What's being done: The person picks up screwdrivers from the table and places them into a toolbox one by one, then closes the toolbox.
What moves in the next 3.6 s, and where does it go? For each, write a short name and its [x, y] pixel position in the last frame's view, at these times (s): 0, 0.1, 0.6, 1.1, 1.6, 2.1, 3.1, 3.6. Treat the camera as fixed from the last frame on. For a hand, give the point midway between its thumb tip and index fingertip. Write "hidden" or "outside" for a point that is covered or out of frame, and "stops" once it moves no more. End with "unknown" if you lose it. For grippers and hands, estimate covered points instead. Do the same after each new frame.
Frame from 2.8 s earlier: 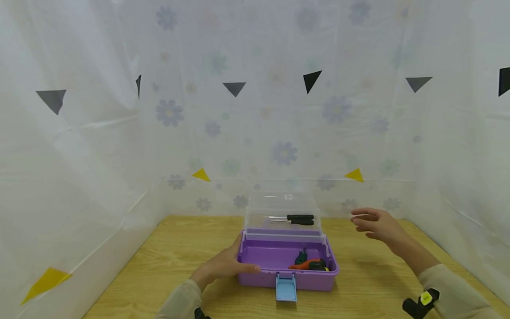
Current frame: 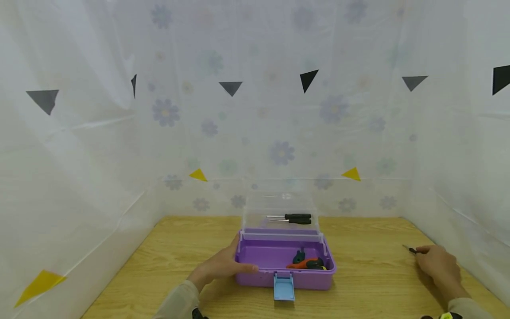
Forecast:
small black-handled screwdriver: hidden [413, 246] [412, 245] [409, 238] [402, 229] [386, 222] [347, 220] hidden

